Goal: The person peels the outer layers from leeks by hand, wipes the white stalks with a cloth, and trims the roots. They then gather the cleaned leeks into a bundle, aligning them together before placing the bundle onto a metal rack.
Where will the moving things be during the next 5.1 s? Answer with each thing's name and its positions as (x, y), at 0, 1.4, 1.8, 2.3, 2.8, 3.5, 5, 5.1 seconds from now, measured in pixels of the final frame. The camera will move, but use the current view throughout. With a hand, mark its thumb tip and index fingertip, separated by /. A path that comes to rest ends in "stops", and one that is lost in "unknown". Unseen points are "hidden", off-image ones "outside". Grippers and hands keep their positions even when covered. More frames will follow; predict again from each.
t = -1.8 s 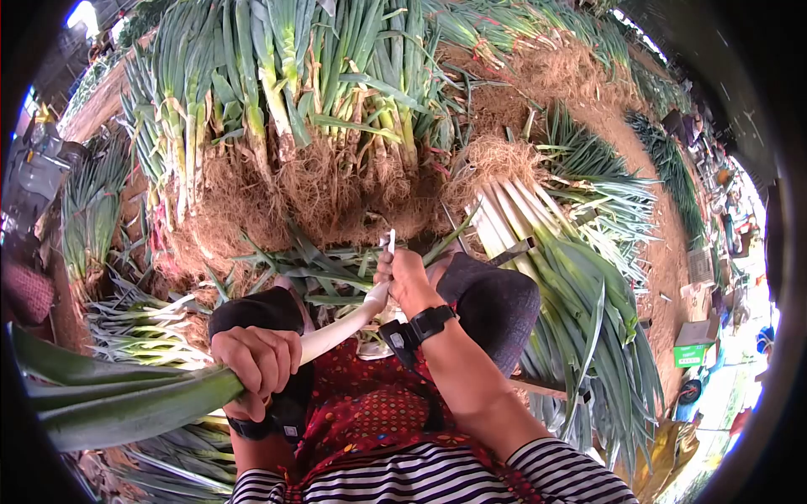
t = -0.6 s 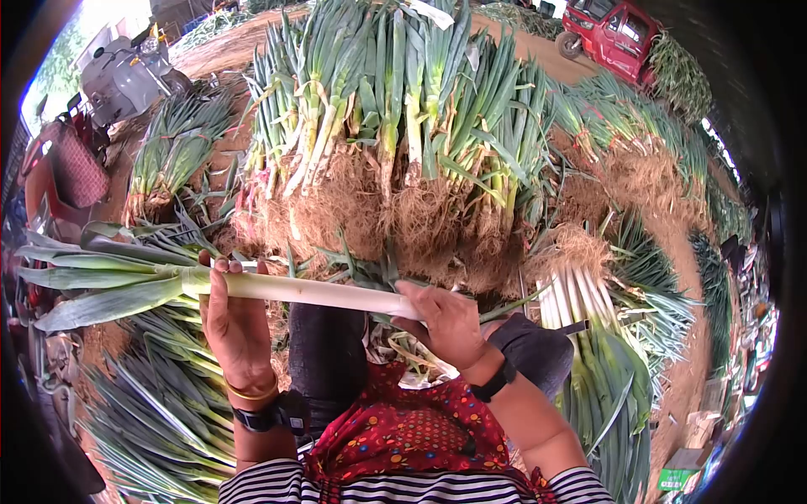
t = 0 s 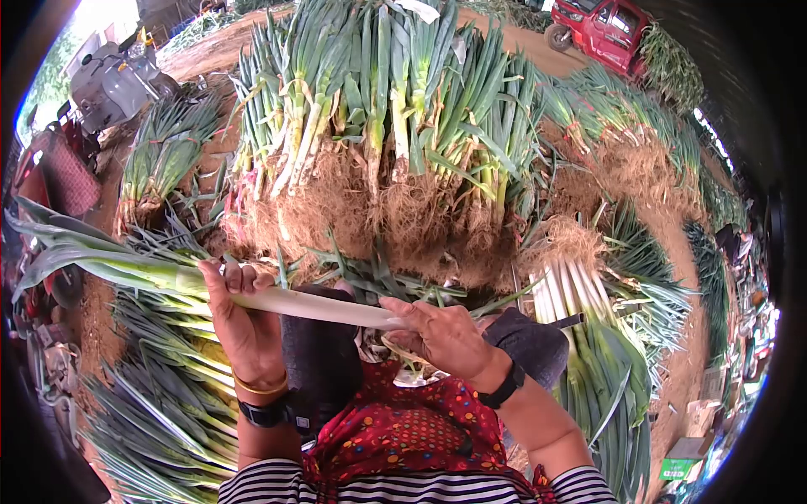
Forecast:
leek with white stalk: (214, 286) (228, 271) (98, 292) (159, 466) (227, 462) hidden hidden hidden
large leek with roots: (400, 120) (400, 120) (400, 120) (400, 120) (400, 120) (400, 120) (415, 51) (424, 54)
left hand: (200, 268)/(217, 264) (208, 257)/(230, 259) (75, 261)/(86, 268) (154, 454)/(148, 453) (258, 467)/(248, 458) (268, 217)/(254, 196) (340, 145)/(342, 144) (342, 141)/(344, 140)
right hand: (391, 339)/(389, 301) (410, 368)/(403, 373) (471, 316)/(465, 308) (450, 313)/(448, 309) (456, 329)/(454, 321) (490, 334)/(492, 320) (437, 79)/(429, 87) (454, 109)/(445, 107)

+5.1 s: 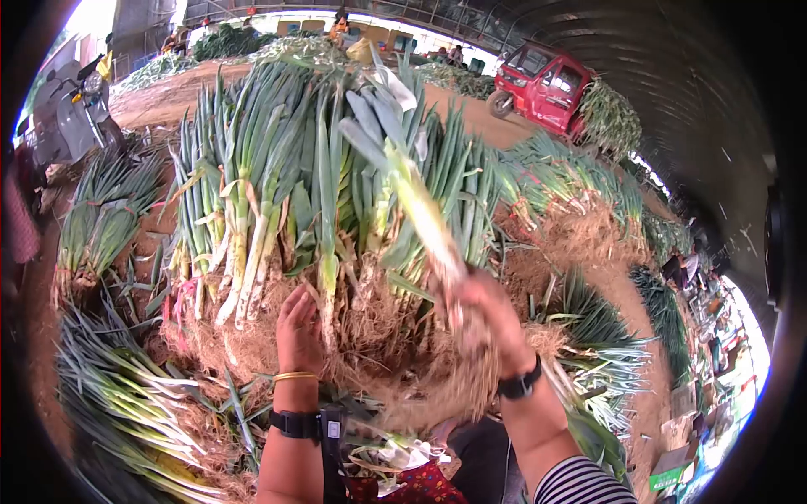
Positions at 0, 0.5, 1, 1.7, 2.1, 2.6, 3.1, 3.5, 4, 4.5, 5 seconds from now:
large leek with roots: (419, 202) (384, 384) (368, 387) (296, 391) (287, 395) (294, 385) (273, 363) (326, 378) (311, 369) (284, 357) (262, 348)
left hand: (304, 296)/(302, 284) (342, 333)/(360, 311) (308, 346)/(329, 320) (224, 319)/(247, 303) (221, 317)/(244, 298) (227, 308)/(248, 299) (194, 312)/(223, 307) (266, 329)/(277, 321) (284, 321)/(285, 317) (260, 307)/(263, 309) (233, 301)/(235, 301)
right hand: (459, 296)/(438, 275) (422, 462)/(428, 427) (402, 386)/(403, 373) (453, 458)/(436, 456) outside/(450, 499) outside (472, 467)/(478, 439) (339, 410)/(353, 368) (334, 454)/(340, 438) outside outside/(492, 479)

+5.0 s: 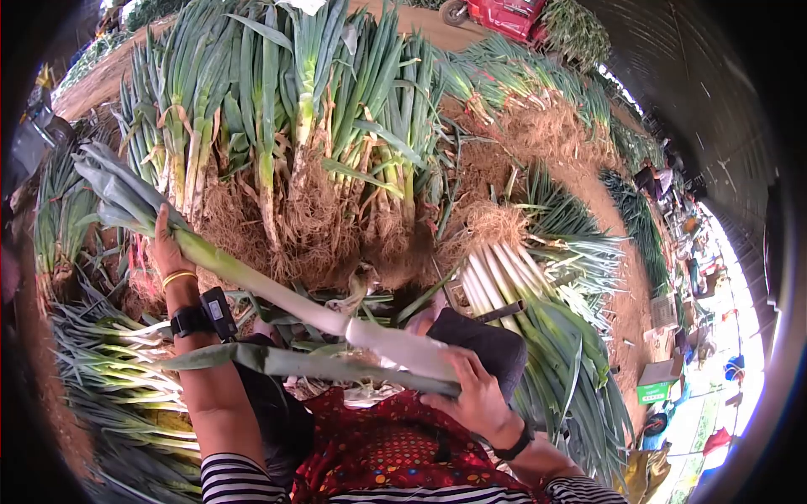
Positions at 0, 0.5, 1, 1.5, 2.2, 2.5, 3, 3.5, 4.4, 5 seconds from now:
large leek with roots: (199, 249) (188, 252) (204, 276) (238, 245) (250, 260) (238, 259) (193, 262) (176, 267) (169, 267) (237, 311)
left hand: (165, 206)/(171, 209) (144, 209)/(153, 210) (128, 232)/(163, 192) (196, 211)/(230, 191) (211, 213)/(245, 185) (197, 213)/(227, 192) (143, 217)/(165, 205) (126, 227)/(139, 211) (101, 227)/(118, 208) (158, 273)/(194, 246)
right hand: (425, 399)/(443, 363) (475, 371)/(488, 346) (320, 323)/(325, 277) (256, 258)/(266, 233) (264, 249)/(277, 226) (355, 245)/(343, 246) (387, 352)/(387, 337) (424, 370)/(422, 353) (403, 353)/(406, 351) (324, 348)/(328, 291)

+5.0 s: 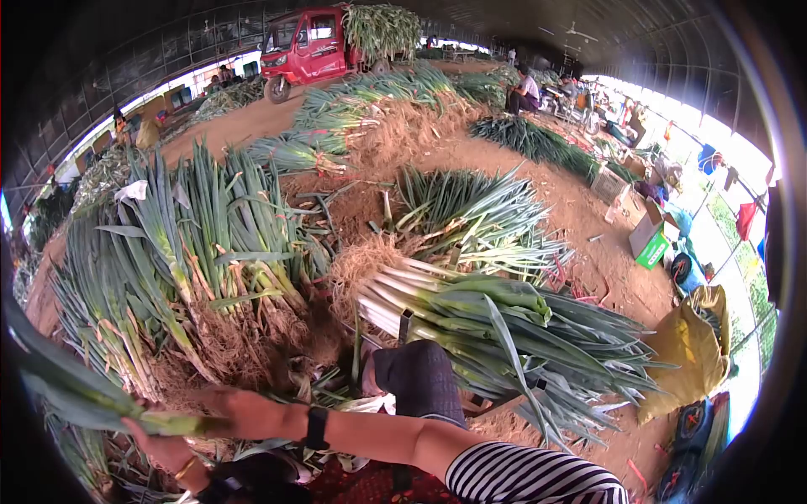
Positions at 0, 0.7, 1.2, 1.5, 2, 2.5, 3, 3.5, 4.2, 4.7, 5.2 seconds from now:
large leek with roots: (164, 423) (204, 417) (177, 410) (174, 416) (149, 421) (162, 417) (124, 442) (122, 434) (140, 423) (139, 440) (141, 437)
left hand: (124, 418)/(134, 400) (155, 410)/(173, 393) (141, 381)/(155, 384) (138, 385)/(149, 390) (119, 391)/(127, 398) (129, 389)/(137, 397) (92, 419)/(96, 426) (93, 408)/(87, 413) (118, 397)/(112, 399) (112, 412)/(112, 417) (105, 434)/(120, 419)
right hand: (216, 428)/(200, 394) (242, 454)/(232, 446) outside/(295, 495) outside outside/(396, 494) (419, 500)/(419, 488) (344, 396)/(343, 385) (280, 430)/(257, 423) (306, 445)/(287, 439) (356, 436)/(329, 433) (254, 443)/(225, 402)

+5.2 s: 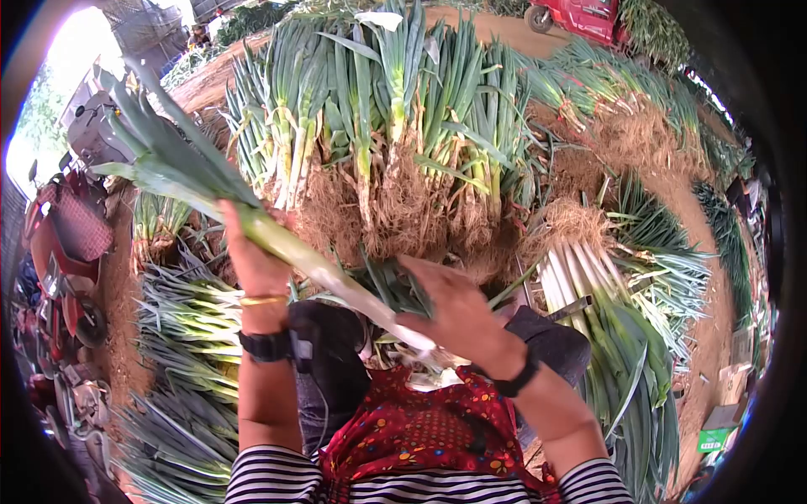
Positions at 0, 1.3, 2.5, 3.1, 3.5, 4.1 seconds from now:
large leek with roots: (265, 231) (337, 254) (299, 248) (236, 248) (223, 246) (284, 245)
left hand: (217, 204)/(252, 199) (357, 242)/(351, 231) (303, 236)/(311, 227) (203, 226)/(213, 220) (171, 234)/(191, 211) (272, 222)/(277, 216)
right hand: (403, 318)/(412, 258) (421, 318)/(410, 321) (469, 314)/(461, 319) (485, 332)/(489, 327) (420, 351)/(406, 332) (443, 345)/(439, 328)

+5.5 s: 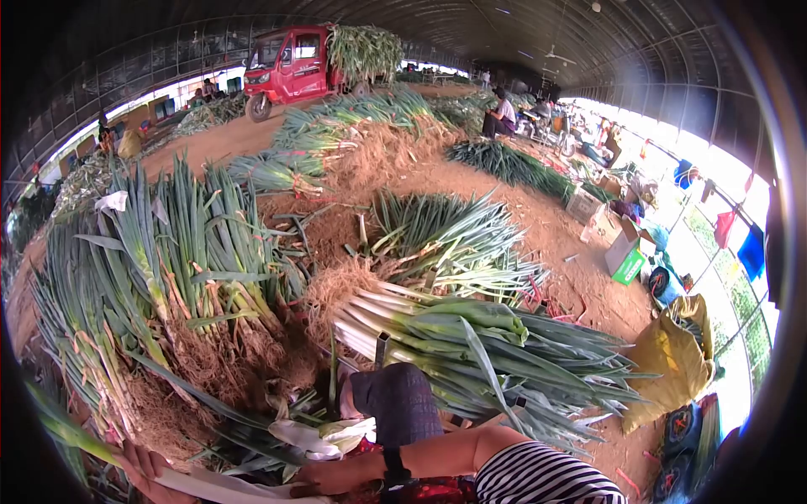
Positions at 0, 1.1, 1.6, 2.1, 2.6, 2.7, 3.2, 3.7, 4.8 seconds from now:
large leek with roots: (145, 469) (138, 460) (119, 447) (114, 430) (118, 447) (118, 451) (117, 418) (158, 391) (152, 417)
left hand: (112, 456)/(127, 461) (112, 448)/(104, 418) (91, 447)/(80, 407) (124, 417)/(102, 413) (131, 450)/(121, 446) (126, 453)/(127, 454) (156, 445)/(122, 410) (208, 440)/(168, 399) (206, 492)/(169, 405)
right hand: (292, 492)/(302, 491) (290, 481)/(312, 480) (322, 482)/(309, 477) (283, 465)/(262, 438) (306, 489)/(290, 470) (313, 489)/(287, 467) (119, 369)/(82, 350) (155, 345)/(138, 328) (141, 274)/(137, 287)

